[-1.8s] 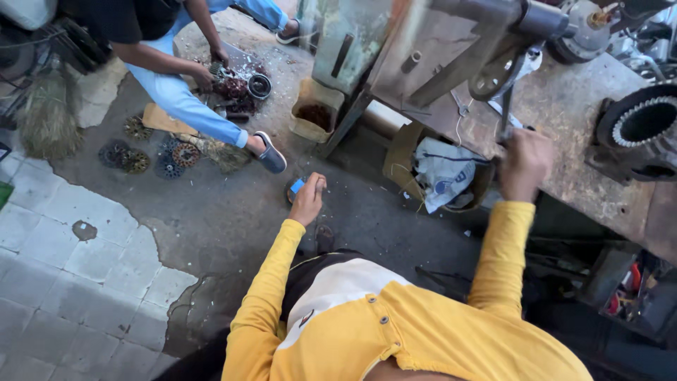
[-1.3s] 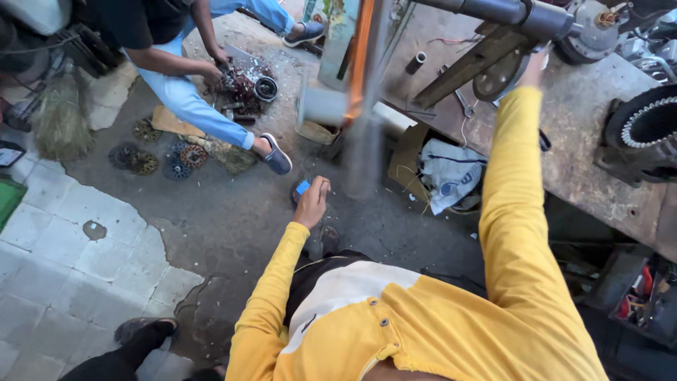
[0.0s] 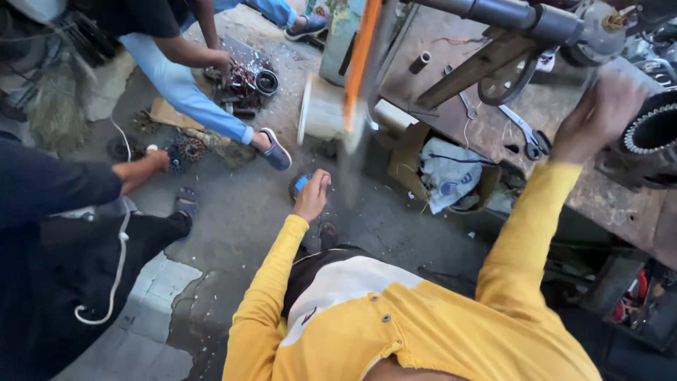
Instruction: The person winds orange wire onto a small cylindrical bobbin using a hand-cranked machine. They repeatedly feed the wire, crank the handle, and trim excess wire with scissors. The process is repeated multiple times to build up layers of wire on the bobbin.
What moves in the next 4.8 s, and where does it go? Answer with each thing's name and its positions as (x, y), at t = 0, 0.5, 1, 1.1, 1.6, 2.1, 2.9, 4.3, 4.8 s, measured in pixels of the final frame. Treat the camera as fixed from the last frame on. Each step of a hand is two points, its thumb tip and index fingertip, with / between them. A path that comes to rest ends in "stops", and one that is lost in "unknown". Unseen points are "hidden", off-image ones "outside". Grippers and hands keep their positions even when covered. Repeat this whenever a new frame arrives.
metal crank handle: (594, 74) (488, 114) (603, 45) (594, 30) (501, 103) (486, 105) (501, 110) hidden hidden
winding bar with white bobbins: (336, 111) (366, 50) (341, 104) (365, 50) hidden hidden hidden (351, 95) (357, 96)
orange copper wire coil: (362, 58) (364, 39) (362, 67) (357, 40) hidden hidden hidden (372, 83) (375, 83)
left hand: (328, 180)/(328, 182) (327, 177)/(328, 179) (329, 175)/(329, 177) (327, 176)/(328, 178) (327, 175)/(327, 177) (330, 174)/(329, 175) (325, 200)/(325, 199) (356, 143)/(361, 132) (348, 166)/(351, 161)
right hand: (590, 90)/(592, 78) (484, 115)/(487, 105) (595, 65)/(605, 43) (592, 40)/(600, 10) (499, 85)/(503, 78) (487, 120)/(486, 113) (389, 110)/(389, 73) (349, 152)/(347, 147) (377, 163)/(381, 159)

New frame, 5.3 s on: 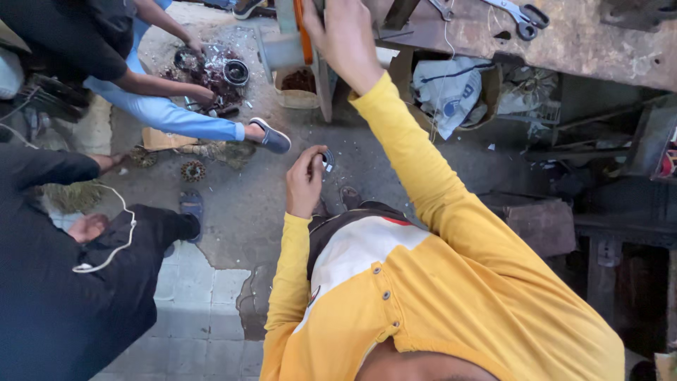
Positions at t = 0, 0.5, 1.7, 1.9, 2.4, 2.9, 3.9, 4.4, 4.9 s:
winding bar with white bobbins: (291, 51) (296, 2) (287, 47) (267, 75) (238, 104) (257, 93) (257, 93) (266, 102) (253, 114)
orange copper wire coil: (304, 32) hidden (303, 32) (271, 49) (230, 46) (266, 83) (266, 83) (248, 64) (266, 79)
white string: (447, 37) (447, 37) (447, 37) (447, 37) (447, 37) (437, 76) (453, 100) (459, 108) (470, 57)
left hand: (320, 157)/(322, 149) (325, 171)/(327, 165) (265, 22)/(275, 2) (274, 30)/(272, 25) (233, 68)/(234, 66) (243, 88)/(226, 65) (223, 70)/(215, 45) (258, 96)/(248, 92) (373, 139)/(366, 105)
right hand: (305, 6)/outside outside (324, 104)/(317, 89) (309, 122)/(299, 107) (423, 83)/(450, 68) (464, 131)/(456, 121) (396, 66)/(418, 58) (519, 54)/(506, 72) (488, 114)/(489, 96)

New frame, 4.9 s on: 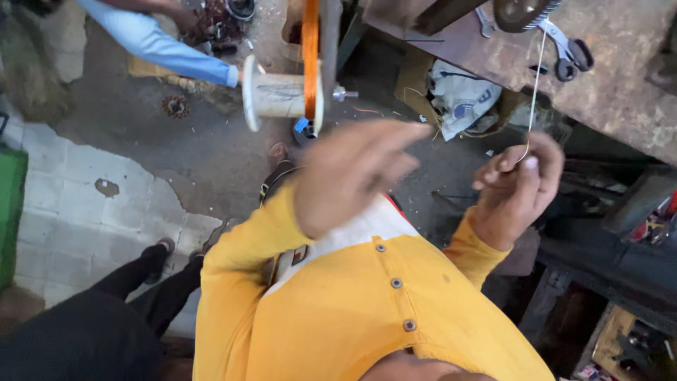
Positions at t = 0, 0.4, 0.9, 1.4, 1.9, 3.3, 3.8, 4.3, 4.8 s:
winding bar with white bobbins: (284, 95) (284, 95) (284, 95) (285, 90) (280, 95) (228, 121) stops
orange copper wire coil: (310, 58) (310, 58) (310, 58) (306, 53) (321, 47) (320, 36) (296, 81) (299, 48) (297, 41)
white string: (535, 95) (427, 142) (292, 151) (285, 48) (273, 23) (289, 32) (276, 13) (271, 16) (256, 13)
left hand: (414, 168)/(420, 130) (415, 176)/(420, 165) (352, 147)/(340, 137) (298, 64)/(286, 50) (295, 25)/(287, 8) (289, 25)/(288, 15) (295, 25)/(293, 3) (298, 15)/(283, 10) (273, 18)/outside
right hand: (528, 159)/(536, 139) (476, 127)/(478, 114) (362, 142)/(363, 114) (353, 48)/(342, 27) (348, 16)/(319, 7) (351, 24)/(339, 11) (331, 20)/(326, 10) (311, 1)/outside (313, 13)/outside

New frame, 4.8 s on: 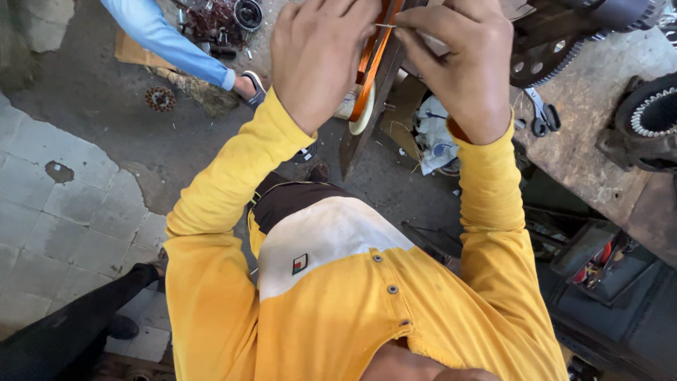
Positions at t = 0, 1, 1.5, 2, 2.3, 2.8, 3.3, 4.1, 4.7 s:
winding bar with white bobbins: (355, 106) (355, 106) (355, 106) (355, 106) (387, 91) (351, 92) (334, 87) (312, 89) (312, 89)
orange copper wire coil: (376, 58) (369, 75) (368, 63) (367, 75) (369, 83) (353, 63) (342, 60) (312, 65) (311, 67)
white string: (385, 25) (398, 25) (400, 18) (394, 23) (385, 54) (388, 60) (390, 56) (344, 66) (345, 69)
black-handled scissors: (541, 112) (541, 112) (541, 112) (541, 112) (541, 112) (536, 131) (549, 104) (335, 70) (325, 49)
left hand: (365, 34)/(369, 17) (386, 34)/(391, 24) (393, 32)/(384, 23) (373, 37)/(385, 16) (356, 50)/(383, 30) (336, 47)/(340, 32) (332, 20)/(318, 21) (309, 39)/(291, 21) (309, 34)/(289, 25)
right hand: (409, 38)/(409, 21) (422, 38)/(428, 25) (425, 13)/(428, 0) (426, 19)/(427, 5) (445, 83)/(461, 76) (508, 114)/(517, 100) (533, 113)/(542, 104) (331, 88)/(341, 92) (323, 77)/(333, 80)

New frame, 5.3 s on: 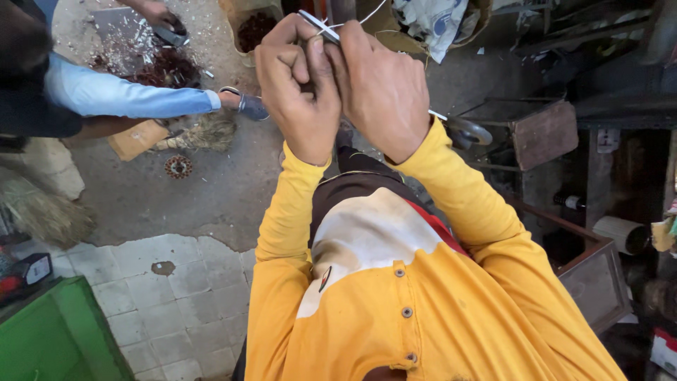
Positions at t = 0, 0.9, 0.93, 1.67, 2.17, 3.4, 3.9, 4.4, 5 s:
winding bar with white bobbins: (341, 11) (341, 11) (341, 11) (341, 11) hidden (251, 65) (263, 89) outside outside
orange copper wire coil: (334, 50) (329, 23) (329, 23) (329, 23) hidden (273, 53) (286, 54) hidden hidden
white string: (365, 18) (411, 37) (423, 35) outside stops
black-handled scissors: (386, 83) hidden hidden outside outside outside stops
left hand: (314, 42)/(303, 68) (409, 118)/(408, 114) (429, 130)/(435, 116) (399, 105)/(401, 97) unknown
right hand: (327, 53)/(351, 53) (391, 121)/(383, 95) (407, 126)/(397, 102) outside outside (315, 141)/(302, 87) (344, 166)/(315, 115) outside outside

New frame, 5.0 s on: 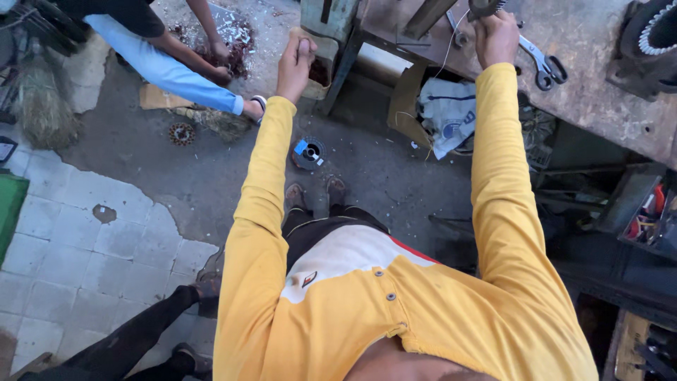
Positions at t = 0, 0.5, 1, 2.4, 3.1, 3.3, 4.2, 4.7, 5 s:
metal crank handle: (484, 13) (477, 18) (478, 18) hidden outside outside outside outside hidden
winding bar with white bobbins: (329, 26) (304, 17) (310, 10) hidden (313, 52) (314, 51) (319, 44) (313, 48) (320, 47)
orange copper wire coil: hidden (321, 18) (330, 1) hidden outside outside outside outside outside
left hand: (308, 39)/(313, 45) (307, 66)/(311, 67) (307, 80)/(309, 83) (305, 87)/(309, 93) (305, 97)/(308, 101) (305, 97)/(308, 101) (306, 101)/(309, 106) stops
right hand: (481, 24)/(478, 16) (478, 29)/(479, 23) (475, 29)/(477, 21) outside outside outside outside outside outside

